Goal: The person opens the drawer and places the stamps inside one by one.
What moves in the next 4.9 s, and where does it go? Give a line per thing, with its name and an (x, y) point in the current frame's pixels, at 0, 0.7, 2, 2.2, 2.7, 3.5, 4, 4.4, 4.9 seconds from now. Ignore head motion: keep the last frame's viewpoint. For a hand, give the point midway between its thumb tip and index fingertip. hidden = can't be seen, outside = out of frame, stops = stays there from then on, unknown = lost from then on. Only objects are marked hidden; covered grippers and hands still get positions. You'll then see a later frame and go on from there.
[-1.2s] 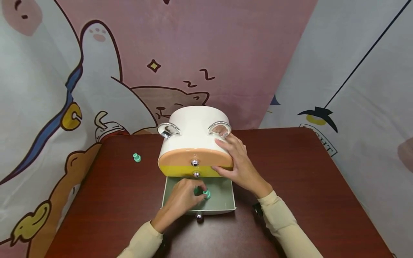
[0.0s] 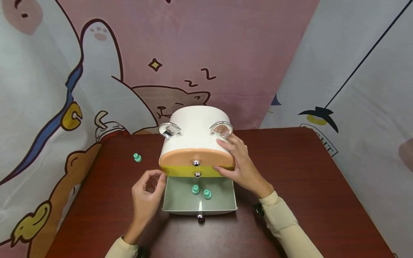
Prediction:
small teal stamp: (137, 158) (137, 158) (142, 156) (145, 155) (145, 158) (148, 171) (163, 179) (181, 190) (194, 199)
left hand: (168, 175) (139, 159) (143, 156) (145, 153) (147, 156) (150, 171) (165, 180) (183, 192) (197, 200)

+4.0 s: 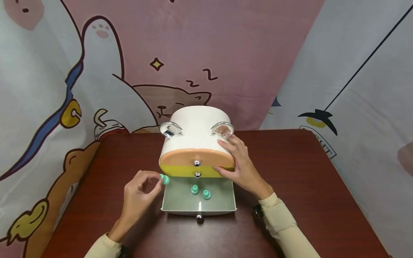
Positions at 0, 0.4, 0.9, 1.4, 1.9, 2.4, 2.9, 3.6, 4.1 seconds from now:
small teal stamp: (165, 179) (182, 190) (195, 199) (199, 202) (198, 197) (198, 197) (198, 197) (198, 197) hidden
pale green drawer with silver knob: (199, 198) (199, 198) (199, 198) (199, 198) (199, 198) (199, 198) (199, 198) (199, 190) (199, 183)
left hand: (165, 180) (183, 192) (197, 200) (202, 201) (201, 201) (192, 211) (201, 222) (202, 207) (204, 191)

